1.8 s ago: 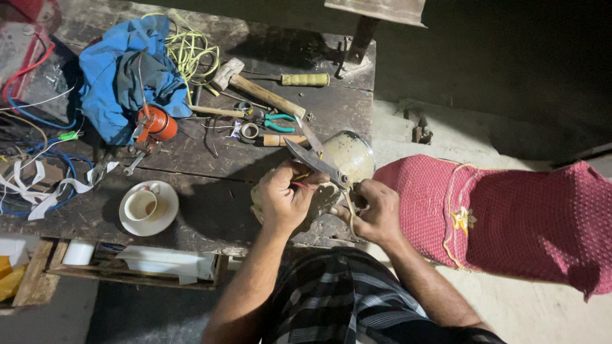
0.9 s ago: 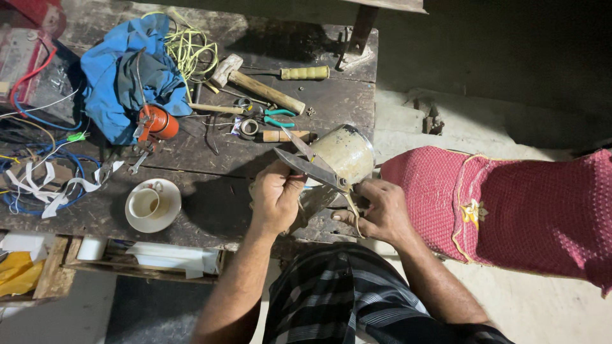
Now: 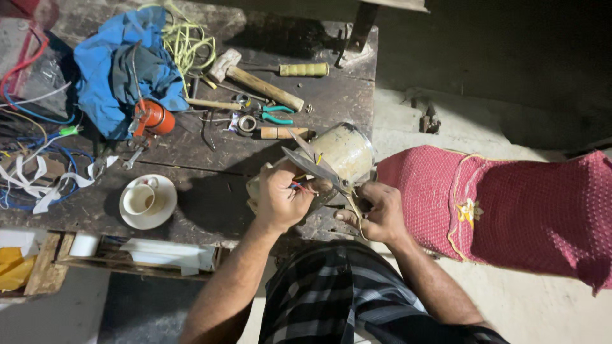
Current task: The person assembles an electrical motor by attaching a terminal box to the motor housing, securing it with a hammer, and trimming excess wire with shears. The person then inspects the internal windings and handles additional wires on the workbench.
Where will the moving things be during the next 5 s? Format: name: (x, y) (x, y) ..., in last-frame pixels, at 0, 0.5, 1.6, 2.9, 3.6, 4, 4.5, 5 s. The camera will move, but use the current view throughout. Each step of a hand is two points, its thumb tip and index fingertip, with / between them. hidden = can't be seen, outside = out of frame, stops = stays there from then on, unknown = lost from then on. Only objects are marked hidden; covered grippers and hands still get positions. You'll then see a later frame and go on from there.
large metal shears: (339, 183) (381, 158) (334, 192) (336, 187) (335, 183) (412, 114) (346, 79) (322, 96)
red, yellow and blue motor lead wires: (301, 182) (301, 185) (288, 176) (292, 182) (301, 172) (299, 164) (304, 154) (294, 160)
left hand: (331, 179)/(319, 164) (330, 177)/(305, 173) (285, 170)/(282, 164) (310, 189)/(305, 171) (320, 177)/(305, 174) (314, 181)/(294, 167) (293, 165)/(284, 166) (284, 172)/(271, 150)
right hand: (336, 217)/(367, 210) (356, 182)/(374, 189) (333, 236)/(357, 207) (337, 218)/(354, 210) (334, 215)/(358, 206) (381, 154)/(395, 158) (349, 108)/(366, 97) (345, 103)/(340, 94)

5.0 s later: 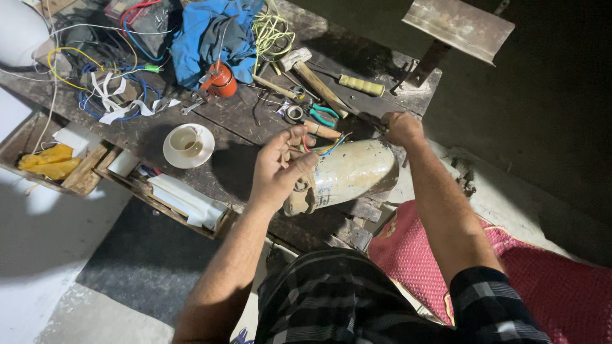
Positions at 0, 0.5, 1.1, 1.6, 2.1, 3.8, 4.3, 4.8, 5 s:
large metal shears: (368, 119) (351, 107) stops
red, yellow and blue motor lead wires: (323, 150) (319, 152) (335, 158) (338, 161) (351, 161) hidden hidden hidden (410, 101)
left hand: (311, 156)/(307, 135) (326, 161)/(319, 157) (319, 155)/(321, 156) (250, 143)/(256, 144) (119, 146)/(123, 148) unknown
right hand: (386, 132)/(385, 123) (381, 111)/(386, 98) (356, 176)/(354, 176) (349, 186)/(348, 188) (360, 187)/(358, 192) unknown

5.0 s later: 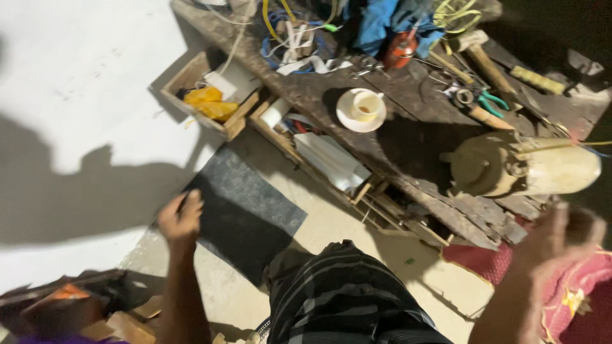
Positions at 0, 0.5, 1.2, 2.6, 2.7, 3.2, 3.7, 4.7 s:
long blue wire with green clip: (298, 53) (298, 53) (298, 53) outside outside outside outside outside
left hand: (195, 194)/(198, 199) (274, 74)/(272, 71) (284, 62)/(276, 56) (286, 56)/(283, 55) (289, 65)/(285, 65) (268, 64)/(265, 66) (278, 59)/(275, 60) (270, 113)/(277, 110)
right hand: (558, 206)/(548, 212) (471, 202)/(475, 203) (376, 135)/(380, 131) (340, 76)/(343, 60) (346, 78)/(349, 65) (348, 83)/(350, 74) (333, 86)/(326, 78) (331, 107)/(323, 94)

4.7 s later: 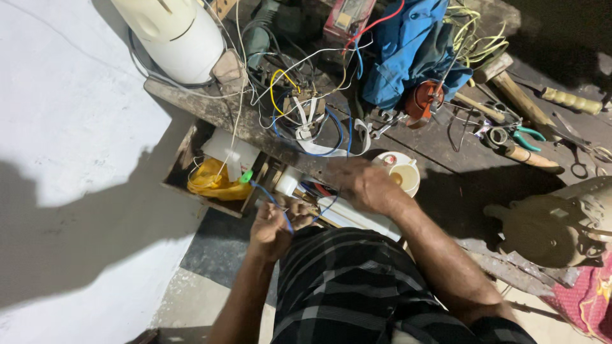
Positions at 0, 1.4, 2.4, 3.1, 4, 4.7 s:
long blue wire with green clip: (301, 186) (313, 154) (321, 143) (327, 140) (320, 147) (334, 144)
left hand: (279, 211)/(285, 204) (284, 148)/(287, 147) (282, 133)/(280, 131) (279, 144)/(264, 132) (291, 143)/(288, 143) (290, 143)/(291, 142)
right hand: (344, 187)/(332, 175) (335, 145)/(331, 140) (350, 122)/(355, 116) (389, 110)/(386, 115) (357, 126)/(354, 129) (398, 164)/(387, 165)

